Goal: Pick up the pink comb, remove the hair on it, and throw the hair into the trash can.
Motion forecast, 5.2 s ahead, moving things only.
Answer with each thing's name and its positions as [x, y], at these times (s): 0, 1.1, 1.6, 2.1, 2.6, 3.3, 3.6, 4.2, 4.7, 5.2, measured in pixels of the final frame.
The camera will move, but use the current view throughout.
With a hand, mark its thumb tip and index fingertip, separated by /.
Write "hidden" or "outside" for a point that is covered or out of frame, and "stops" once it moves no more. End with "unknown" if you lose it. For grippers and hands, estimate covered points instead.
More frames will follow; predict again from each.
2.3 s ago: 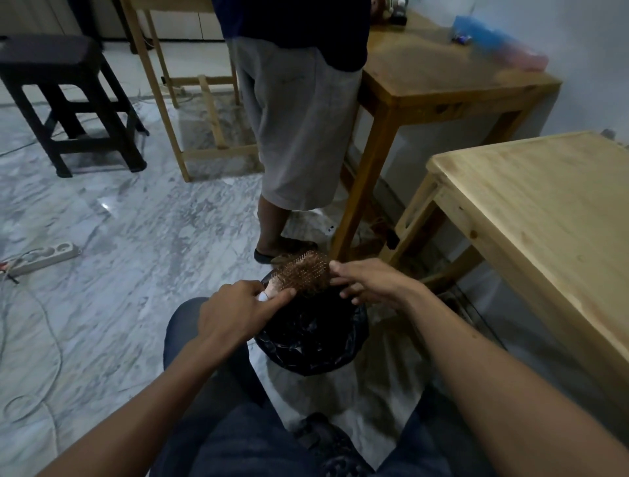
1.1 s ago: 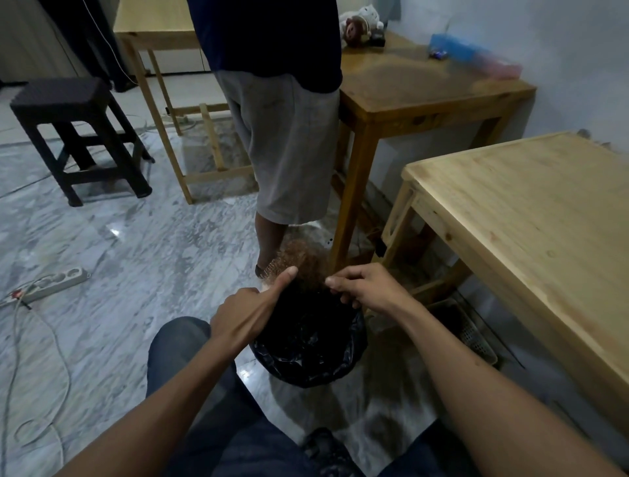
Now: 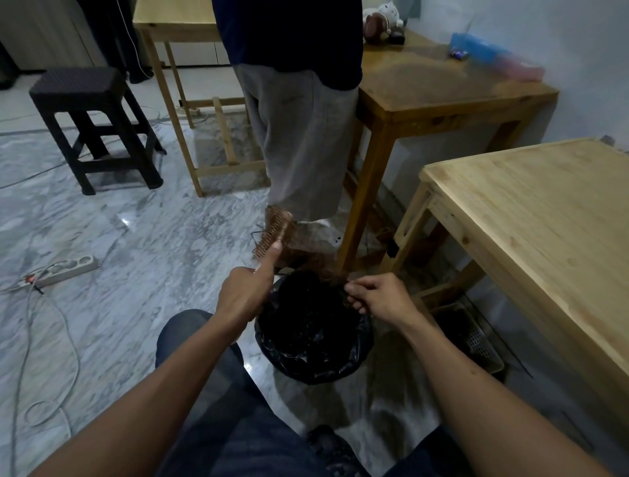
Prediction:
pink comb: [267, 251] [275, 263] [269, 268] [261, 261] [275, 260] [281, 252] [281, 245] [295, 256] [292, 256] [290, 245]
clump of brown hair: [314, 272] [309, 310] stops
left hand: [282, 241]/[257, 285] [290, 257]/[257, 293] [284, 270]/[250, 291] [272, 254]/[245, 291] [289, 261]/[257, 290] [299, 252]/[267, 281] [280, 237]/[265, 275] [288, 276]/[287, 278] [291, 269]/[289, 280] [287, 252]/[285, 275]
right hand: [348, 286]/[346, 288] [342, 281]/[342, 283] [338, 292]/[338, 264] [324, 271]/[324, 277] [318, 281]/[331, 244] [310, 293]/[325, 252] [328, 267]/[326, 268] [308, 272]/[309, 266] [327, 285]/[332, 253] [341, 286]/[338, 290]

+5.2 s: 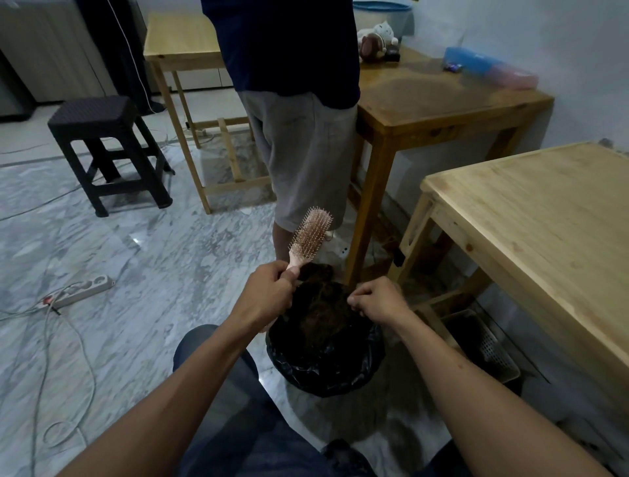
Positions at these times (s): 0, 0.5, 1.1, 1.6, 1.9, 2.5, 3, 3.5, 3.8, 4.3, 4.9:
pink comb: [298, 259] [308, 265] [307, 273] [293, 263] [266, 262] [314, 269] [287, 266] [302, 269] [283, 266] [306, 267] [284, 259]
left hand: [296, 265]/[294, 288] [305, 278]/[307, 286] [302, 284]/[302, 292] [289, 275]/[288, 288] [266, 274]/[261, 287] [307, 279]/[305, 291] [282, 278]/[279, 291] [296, 280]/[292, 289] [282, 281]/[277, 296] [298, 279]/[293, 290] [279, 273]/[281, 283]
right hand: [349, 297]/[346, 301] [339, 266]/[334, 269] [345, 252]/[340, 261] [366, 272]/[360, 282] [394, 272]/[395, 276] [324, 280]/[320, 280] [348, 306]/[338, 281] [335, 263]/[332, 273] [343, 271]/[341, 281] [324, 257]/[323, 264] [339, 287]/[341, 271]

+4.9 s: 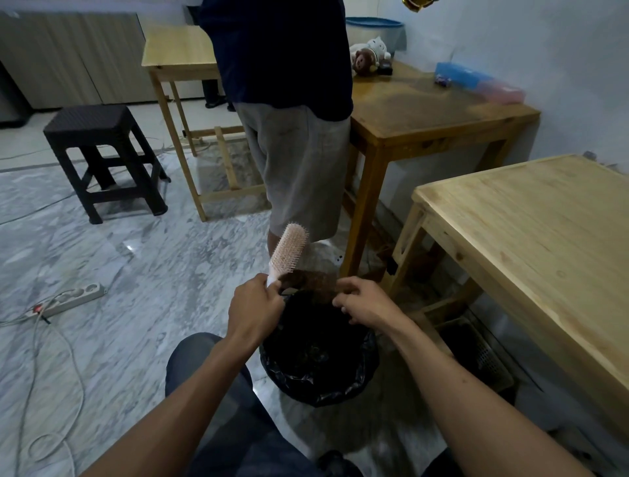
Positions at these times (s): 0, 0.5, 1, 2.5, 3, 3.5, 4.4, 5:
pink comb: [278, 268] [293, 276] [293, 273] [291, 273] [302, 280] [283, 281] [294, 282] [299, 290]
left hand: [273, 282]/[275, 292] [288, 287]/[286, 292] [287, 287]/[284, 288] [280, 292]/[286, 285] [291, 300]/[300, 288] [270, 298]/[273, 284] [281, 297]/[283, 287] [288, 303]/[285, 301]
right hand: [333, 295]/[335, 280] [341, 271]/[337, 278] [321, 288]/[327, 259] [334, 271]/[330, 273] [327, 263]/[325, 273] [341, 280]/[335, 286] [332, 279]/[328, 283] [329, 264]/[341, 257]

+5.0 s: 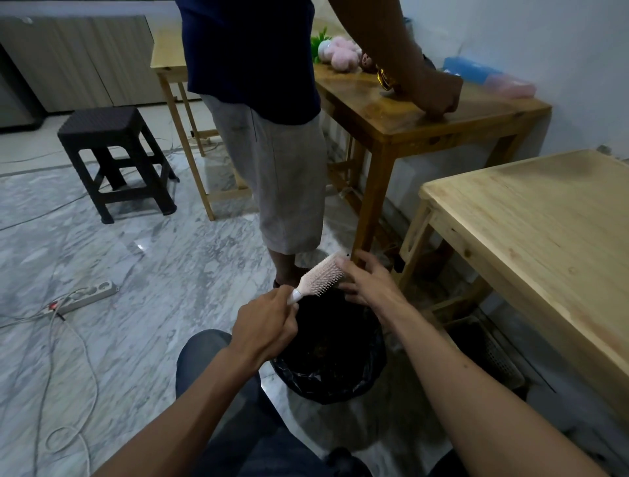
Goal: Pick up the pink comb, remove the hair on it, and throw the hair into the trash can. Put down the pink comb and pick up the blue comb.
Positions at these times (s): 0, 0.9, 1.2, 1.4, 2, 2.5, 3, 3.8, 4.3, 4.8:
pink comb: [306, 287] [303, 286] [304, 270] [327, 243] [581, 162] outside outside outside stops
left hand: [295, 300]/[292, 297] [290, 302]/[288, 300] [296, 293]/[292, 290] [318, 276]/[316, 261] [571, 188]/[567, 159] outside outside outside outside outside
right hand: [335, 261]/[347, 254] [335, 258]/[337, 263] [337, 241]/[341, 242] [368, 206]/[370, 207] outside outside outside outside outside outside

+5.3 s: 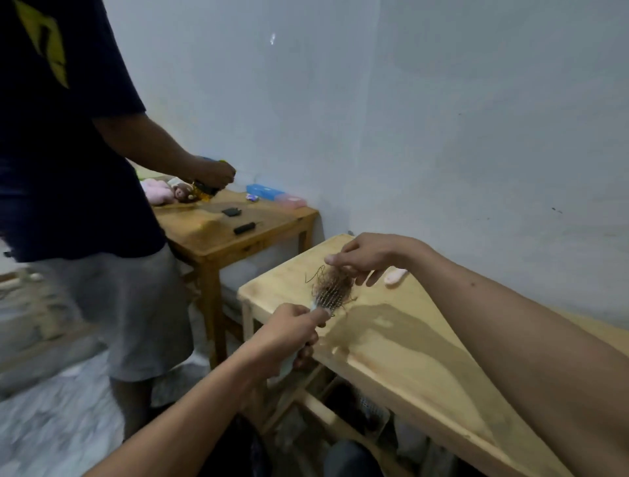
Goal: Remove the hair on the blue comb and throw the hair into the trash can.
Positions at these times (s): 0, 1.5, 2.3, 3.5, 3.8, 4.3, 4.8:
light blue comb: [314, 317] outside [85, 472] [111, 432] [125, 430] [118, 424] [102, 432]
clump of brown hair: [331, 286] outside [105, 446] outside stops
left hand: [329, 309]/[326, 326] outside [104, 465]/outside [130, 419]/[108, 448] [116, 433]/[119, 454] [117, 433]/[117, 444] [101, 462]/[113, 456]
right hand: [324, 258]/[347, 270] [171, 319]/[169, 324] [199, 395]/[199, 402] [169, 448]/[177, 396] [167, 435]/[168, 434] [173, 446]/[177, 413] [170, 429]/[172, 435]

